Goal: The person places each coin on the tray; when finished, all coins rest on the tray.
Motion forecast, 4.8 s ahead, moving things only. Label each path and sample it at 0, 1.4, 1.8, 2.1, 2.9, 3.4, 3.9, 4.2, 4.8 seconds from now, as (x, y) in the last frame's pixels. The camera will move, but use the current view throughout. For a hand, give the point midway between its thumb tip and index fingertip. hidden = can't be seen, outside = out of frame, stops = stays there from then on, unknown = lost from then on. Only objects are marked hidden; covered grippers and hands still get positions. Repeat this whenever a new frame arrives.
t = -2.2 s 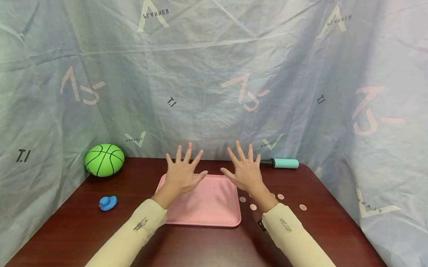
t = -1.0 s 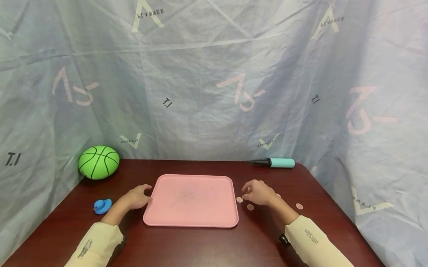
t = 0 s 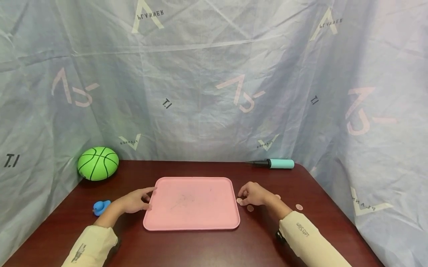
pinkish coin: (239, 200) (239, 201) (239, 201) (240, 202) (233, 190) (217, 188) (207, 189) (200, 189) (183, 188)
right hand: (241, 201) (242, 203) (242, 204) (244, 205) (235, 190) (220, 190) (209, 191) (202, 190) (185, 189)

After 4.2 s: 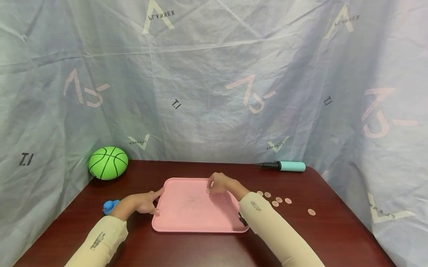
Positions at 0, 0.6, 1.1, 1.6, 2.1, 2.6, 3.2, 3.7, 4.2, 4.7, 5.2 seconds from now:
pinkish coin: (208, 191) (190, 190) (181, 189) (177, 187) (181, 191) stops
right hand: (210, 192) (193, 190) (186, 189) (181, 187) (182, 187) (213, 191) (260, 206) (265, 213) stops

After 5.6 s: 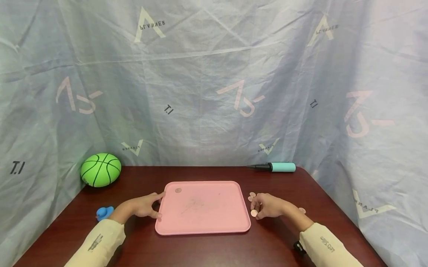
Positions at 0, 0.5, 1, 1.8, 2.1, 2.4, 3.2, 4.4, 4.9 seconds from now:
pinkish coin: (254, 213) (251, 204) (232, 198) (210, 196) (206, 195) (202, 195) (187, 192) stops
right hand: (257, 215) (253, 206) (234, 199) (212, 199) (208, 198) (204, 197) (190, 193) (200, 187) (221, 187)

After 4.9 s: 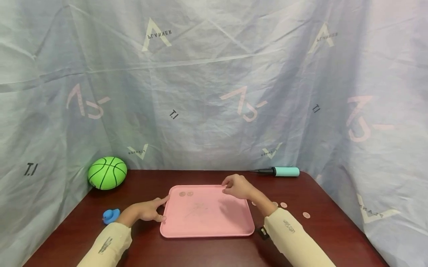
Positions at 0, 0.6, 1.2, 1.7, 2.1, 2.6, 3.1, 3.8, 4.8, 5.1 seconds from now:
pinkish coin: (254, 203) (254, 203) (255, 203) (255, 202) (255, 203) (254, 201) (245, 199) (226, 200) (212, 198) (205, 197)
right hand: (224, 190) (251, 195) (257, 205) (259, 205) (258, 205) (256, 204) (245, 197) (229, 201) (214, 199) (208, 198)

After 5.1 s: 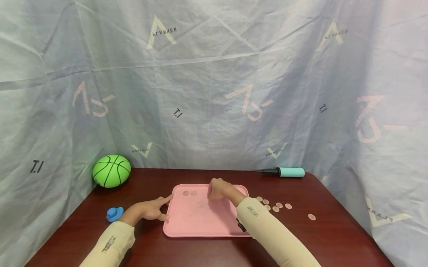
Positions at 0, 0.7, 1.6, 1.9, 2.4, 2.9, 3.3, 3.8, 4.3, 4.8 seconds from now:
pinkish coin: (209, 197) (200, 194) stops
right hand: (212, 198) (201, 194) (203, 193) (206, 193) (211, 194) (204, 193) (204, 192) (224, 189) (241, 195) (257, 197)

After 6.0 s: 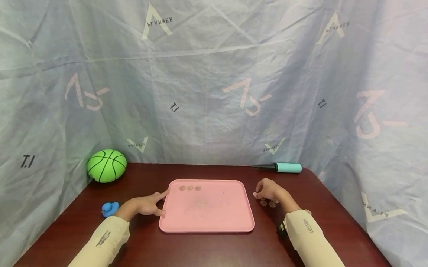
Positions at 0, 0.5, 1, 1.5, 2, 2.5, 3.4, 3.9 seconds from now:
pinkish coin: (255, 194) (256, 195) (255, 196) (252, 193) (239, 193) (227, 195) (216, 193) (209, 192)
right hand: (258, 195) (260, 197) (257, 198) (254, 195) (241, 194) (229, 196) (218, 194) (212, 192)

